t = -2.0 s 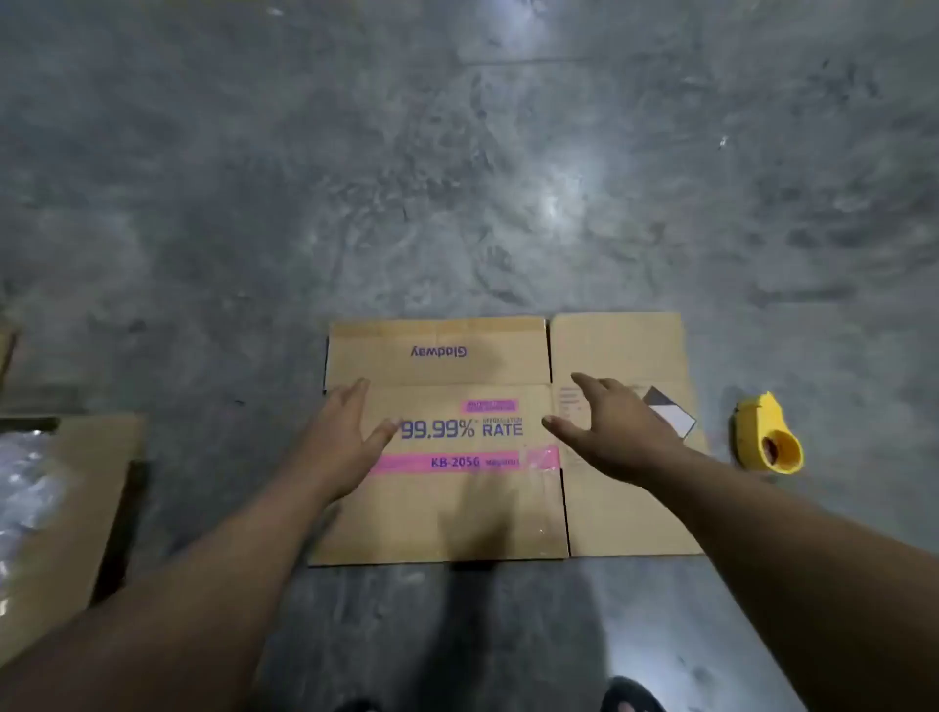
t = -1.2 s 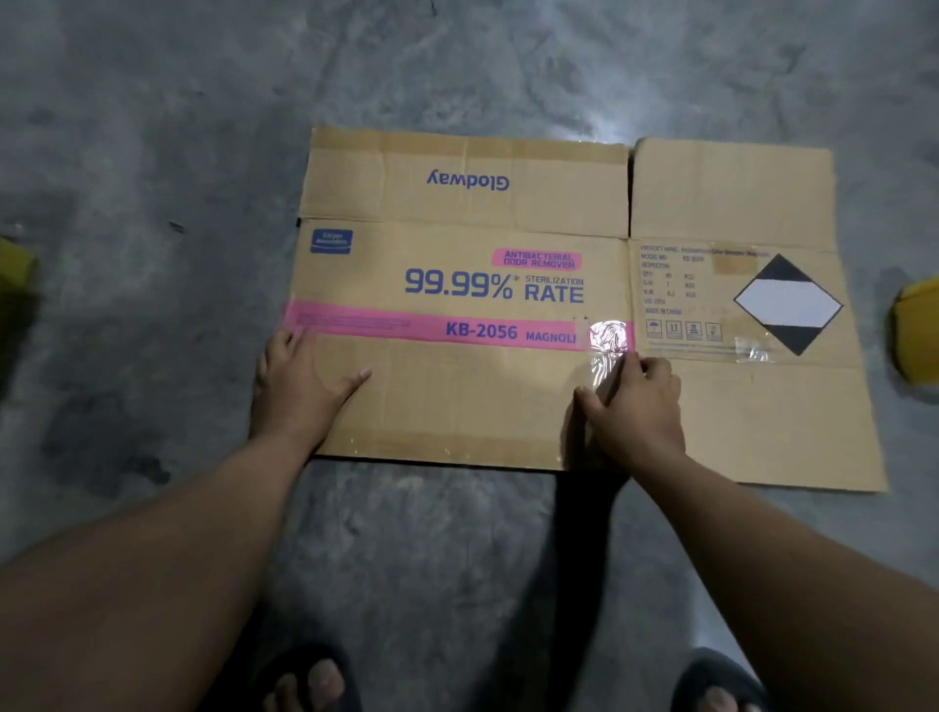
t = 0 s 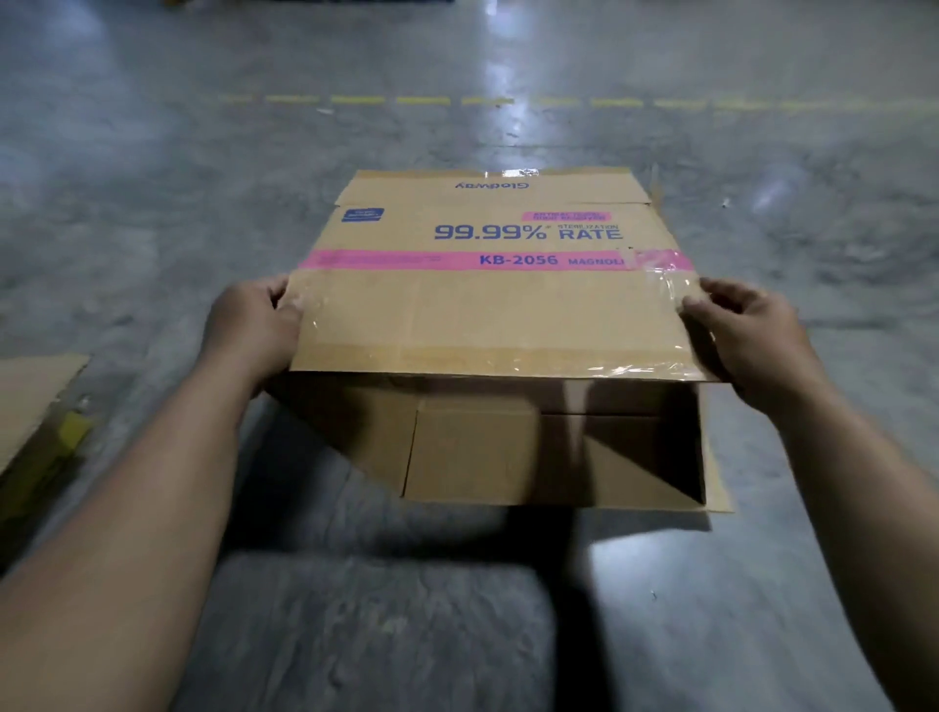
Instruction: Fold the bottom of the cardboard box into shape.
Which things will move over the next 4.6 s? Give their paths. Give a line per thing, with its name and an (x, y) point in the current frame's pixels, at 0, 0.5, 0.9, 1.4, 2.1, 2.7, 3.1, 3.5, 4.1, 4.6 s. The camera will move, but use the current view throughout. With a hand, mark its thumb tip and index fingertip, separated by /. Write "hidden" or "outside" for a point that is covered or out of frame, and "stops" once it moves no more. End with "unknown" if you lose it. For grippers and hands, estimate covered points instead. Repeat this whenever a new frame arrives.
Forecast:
brown cardboard box with pink stripe: (499, 330) (494, 321) (502, 328) (494, 334) (519, 238) (565, 289) (567, 298) (547, 294) (540, 304) (539, 308)
left hand: (300, 291)/(302, 278) (296, 283)/(288, 284) (276, 300)/(245, 284) (318, 452)/(327, 453) (264, 176)/(240, 134) (279, 132)/(276, 151) (333, 118)/(320, 153) (343, 118)/(349, 128) (424, 226)/(407, 192) (430, 248)/(407, 207)
right hand: (676, 287)/(688, 280) (671, 305)/(669, 283) (710, 320)/(701, 300) (623, 414)/(622, 385) (744, 185)/(748, 184) (782, 110)/(784, 111) (757, 149)/(773, 144) (518, 99)/(522, 31) (499, 130)/(522, 62) (502, 150)/(525, 66)

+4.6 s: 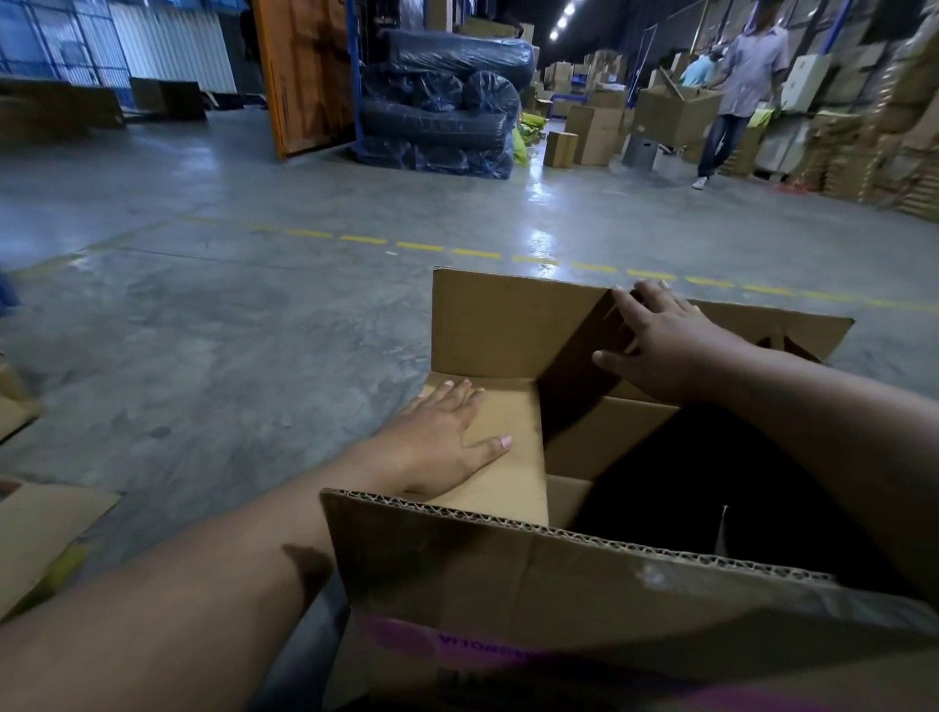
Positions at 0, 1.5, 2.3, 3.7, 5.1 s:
brown cardboard box with pink stripe: (616, 514) (814, 527) (724, 534) (655, 580) (675, 585)
left hand: (509, 438)/(483, 384) (750, 347)/(713, 289) (731, 353)/(699, 292) (619, 534)/(582, 455) (631, 534)/(587, 446)
right hand: (592, 352)/(617, 280) (810, 443)/(781, 406) (723, 484)/(725, 435) (686, 554)/(678, 484) (693, 535)/(687, 465)

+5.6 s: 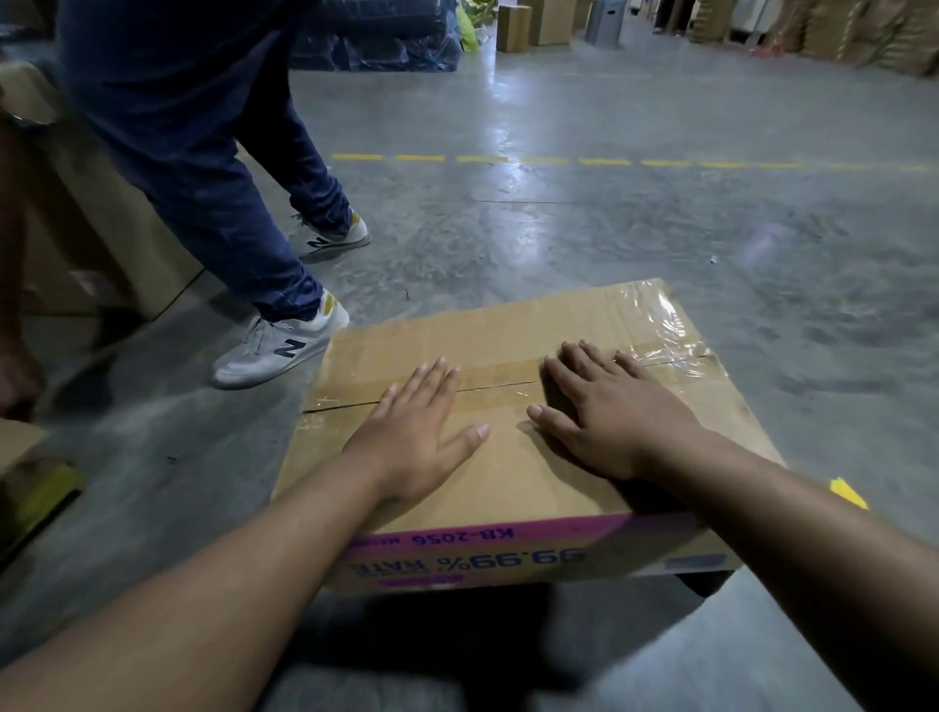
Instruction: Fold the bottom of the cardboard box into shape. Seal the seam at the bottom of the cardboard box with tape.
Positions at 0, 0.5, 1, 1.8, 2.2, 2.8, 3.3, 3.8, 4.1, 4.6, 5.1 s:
brown cardboard box with pink stripe: (521, 433) (497, 443) (443, 482) (482, 457) (504, 464) (450, 474) (472, 493) stops
yellow tape dispenser: (848, 493) (848, 493) (848, 493) (860, 515) (854, 517) (766, 451) (282, 473) (143, 464) (130, 457) (149, 454) (177, 452)
left hand: (483, 426)/(457, 363) (481, 436)/(464, 376) (482, 475)/(467, 415) (660, 471)/(634, 413) (662, 471)/(637, 413) (610, 476)/(592, 414) (354, 387)/(378, 404) (318, 358)/(355, 368) (303, 368)/(342, 366) (326, 396)/(337, 392) (311, 394)/(312, 403)
right hand: (534, 403)/(547, 345) (520, 408)/(529, 360) (538, 469)/(543, 418) (814, 524)/(831, 523) (828, 555)/(864, 528) (788, 434)/(755, 416) (452, 410)/(458, 361) (373, 397)/(385, 351) (369, 398)/(373, 353) (377, 402)/(375, 354) (365, 414)/(365, 366)

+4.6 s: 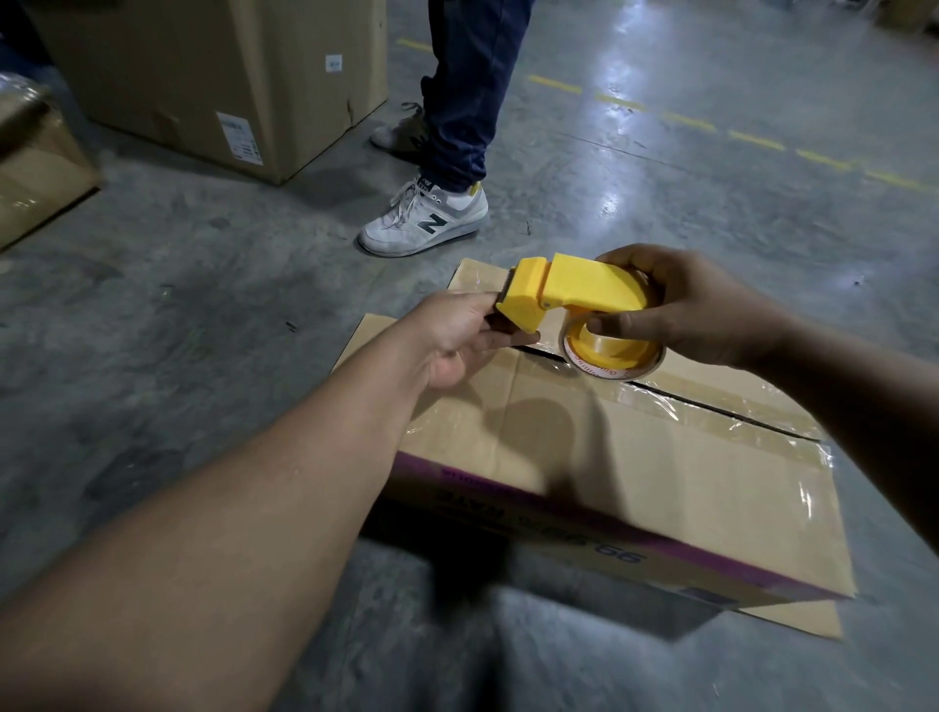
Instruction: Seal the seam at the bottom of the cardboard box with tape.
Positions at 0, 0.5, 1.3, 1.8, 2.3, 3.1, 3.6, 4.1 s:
yellow tape dispenser: (585, 308) (542, 316) (588, 335) (589, 338) (585, 338) (596, 342) (695, 378) (708, 383)
left hand: (513, 306)/(529, 306) (482, 301)/(478, 310) (419, 310)/(417, 320) (425, 317)/(425, 329) (427, 324)/(427, 336) (491, 362)/(466, 308) (494, 364)/(473, 309) (595, 411)/(558, 334)
right hand: (591, 328)/(588, 276) (550, 337)/(554, 287) (607, 359)/(599, 312) (599, 366)/(603, 312) (598, 355)/(600, 312) (602, 361)/(596, 307) (687, 399)/(686, 339) (694, 393)/(675, 335)

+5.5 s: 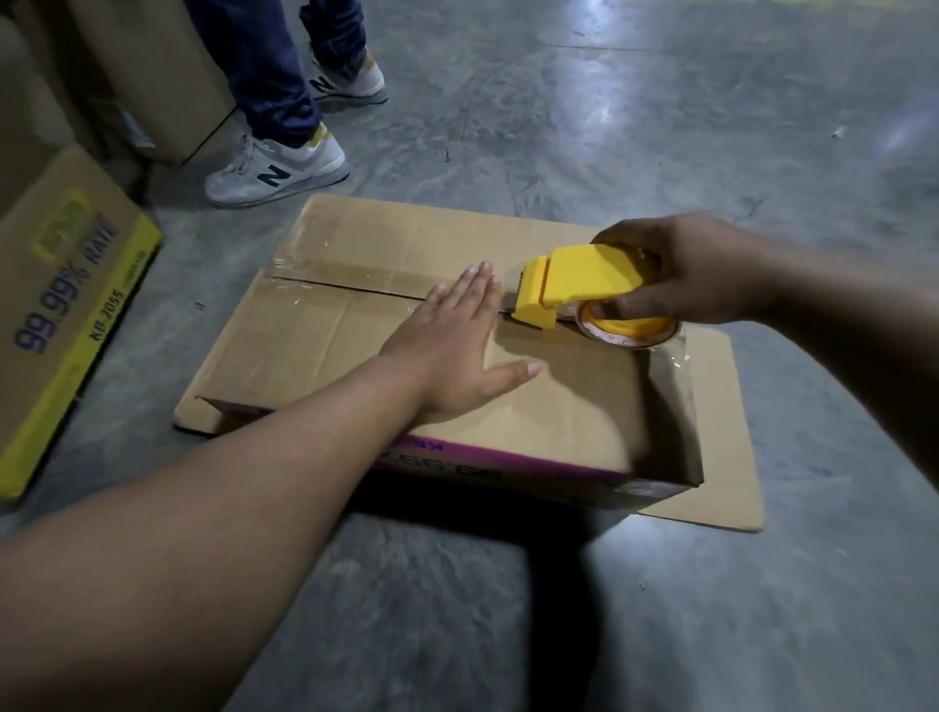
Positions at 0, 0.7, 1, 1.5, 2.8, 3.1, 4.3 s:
brown cardboard box with pink stripe: (469, 360) (464, 348) (462, 348) (462, 345) (474, 334) (474, 332) (496, 401)
yellow tape dispenser: (599, 291) (708, 306) (702, 309) (803, 325) (779, 361) (779, 361) (842, 279)
left hand: (536, 363)/(497, 274) (624, 384)/(581, 282) (640, 389)/(591, 290) (672, 399)/(627, 290) (734, 428)/(714, 321) (737, 428)/(718, 322) (686, 298)/(692, 294)
right hand: (597, 304)/(592, 237) (719, 329)/(707, 257) (705, 327)/(697, 255) (818, 350)/(790, 273) (785, 373)/(760, 318) (781, 363)/(756, 317) (832, 295)/(847, 216)

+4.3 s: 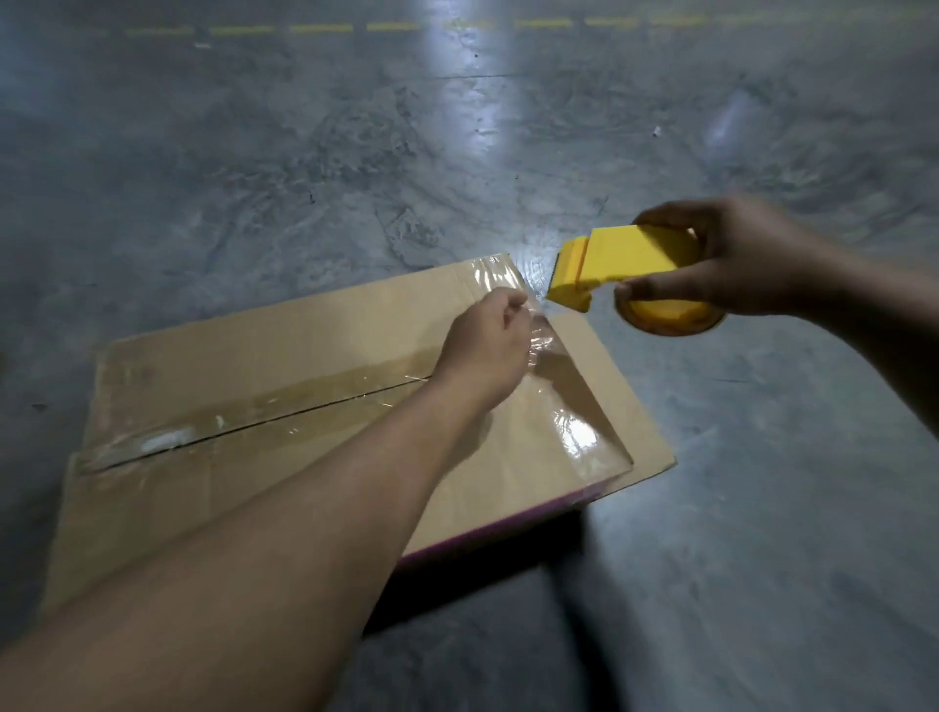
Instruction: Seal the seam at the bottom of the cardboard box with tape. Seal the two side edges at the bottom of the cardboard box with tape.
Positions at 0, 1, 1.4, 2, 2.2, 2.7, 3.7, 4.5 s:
yellow tape dispenser: (635, 273) (555, 237) (534, 246) (508, 243) (506, 234) (508, 245) (538, 312) (538, 316)
left hand: (527, 309)/(535, 302) (463, 216)/(479, 235) (441, 232)/(463, 253) (440, 257)/(449, 249) (453, 237)/(461, 231) (473, 233)/(478, 231) (490, 243)/(486, 250) (491, 250)/(485, 257)
right hand: (625, 291)/(632, 217) (556, 252)/(549, 190) (536, 258)/(530, 202) (492, 260)/(526, 198) (485, 247)/(530, 187) (485, 249)/(536, 217) (515, 311)/(564, 302) (511, 312)/(567, 296)

